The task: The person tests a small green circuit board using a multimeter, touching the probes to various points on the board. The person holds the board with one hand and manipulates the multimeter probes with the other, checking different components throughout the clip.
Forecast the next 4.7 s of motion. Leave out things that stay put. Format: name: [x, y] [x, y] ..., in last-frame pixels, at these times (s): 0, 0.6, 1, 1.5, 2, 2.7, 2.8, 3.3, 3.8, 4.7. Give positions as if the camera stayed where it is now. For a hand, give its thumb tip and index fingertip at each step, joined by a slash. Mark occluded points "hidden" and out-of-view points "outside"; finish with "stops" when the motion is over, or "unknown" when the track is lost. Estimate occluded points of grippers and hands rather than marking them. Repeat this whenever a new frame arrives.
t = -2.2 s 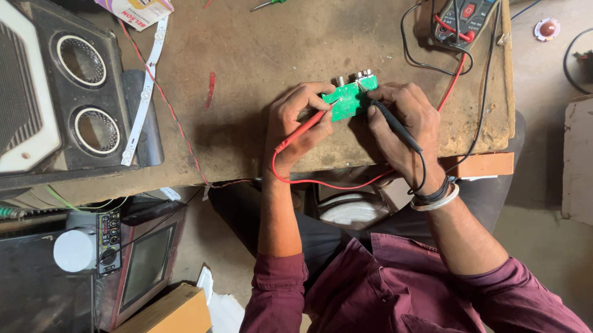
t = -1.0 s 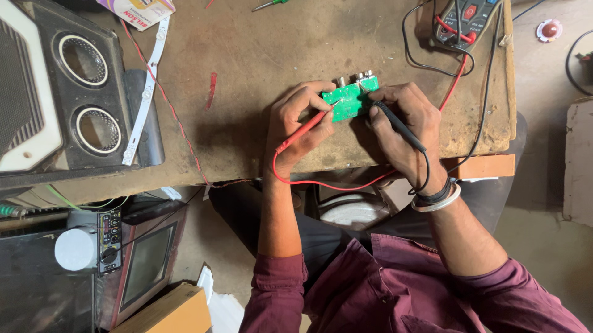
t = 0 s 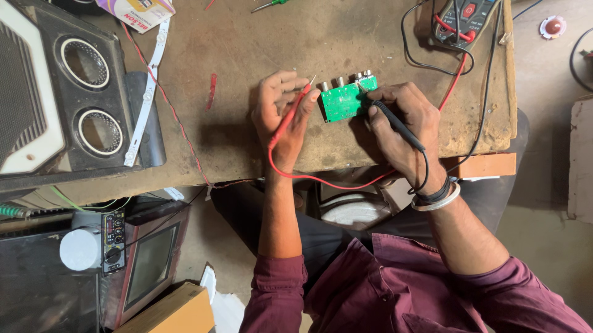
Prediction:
red multimeter probe: [290, 116] [295, 71] [291, 79] [297, 111] [295, 96] [299, 104] [299, 105] [298, 110] [300, 116] [301, 115]
left hand: [316, 93]/[292, 76] [303, 97]/[296, 105] [312, 95]/[307, 90] [311, 98]/[303, 78] [320, 101]/[321, 96] [330, 106]/[323, 100] [331, 105]/[323, 99] [331, 104]/[323, 100] stops

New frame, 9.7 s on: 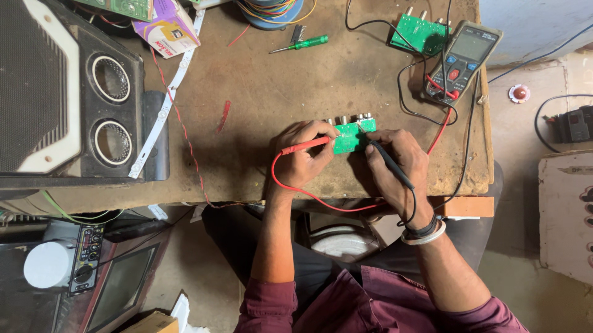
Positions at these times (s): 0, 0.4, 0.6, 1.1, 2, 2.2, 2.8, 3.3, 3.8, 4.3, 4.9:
red multimeter probe: [307, 145] [307, 146] [307, 146] [306, 146] [302, 145] [302, 143] [291, 134] [280, 130] stops
black multimeter probe: [392, 165] [392, 165] [392, 165] [392, 166] [389, 164] [389, 163] [380, 163] [378, 159] stops
left hand: [332, 140]/[330, 132] [333, 141]/[331, 133] [332, 141]/[330, 133] [332, 142]/[330, 134] [333, 139]/[332, 131] [335, 137]/[333, 129] [321, 133]/[319, 124] [313, 131]/[309, 122] [306, 130]/[304, 123] [311, 129]/[306, 121] [315, 131]/[313, 122]

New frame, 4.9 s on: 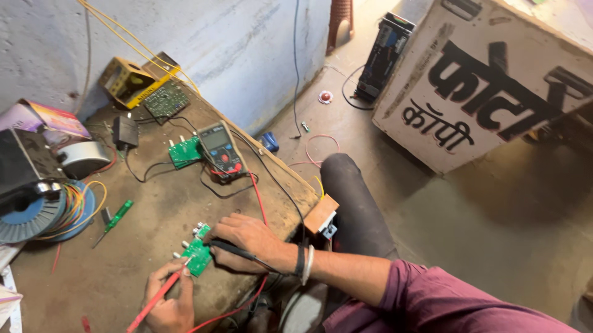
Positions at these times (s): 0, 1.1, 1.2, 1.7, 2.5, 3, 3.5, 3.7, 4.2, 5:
red multimeter probe: [157, 299] [165, 305] [169, 304] [169, 298] stops

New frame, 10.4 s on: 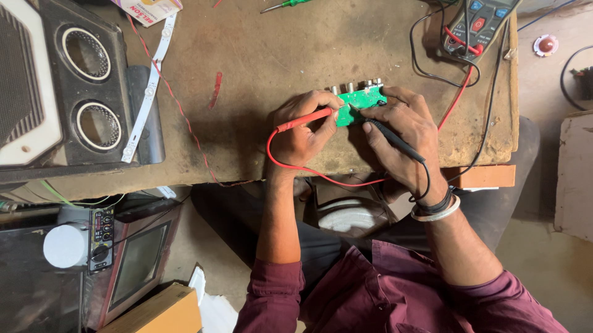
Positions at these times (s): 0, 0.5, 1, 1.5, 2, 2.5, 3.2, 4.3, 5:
black multimeter probe: [397, 141] [400, 142] [398, 141] [399, 142] [399, 141] [398, 141] [396, 141] [401, 144] [409, 144]
right hand: [367, 127]/[367, 112] [368, 129]/[367, 114] [366, 127]/[367, 111] [368, 129]/[368, 114] [368, 129]/[368, 113] [368, 128]/[367, 111] [366, 128]/[366, 112] [374, 130]/[373, 117] [379, 127]/[374, 115]

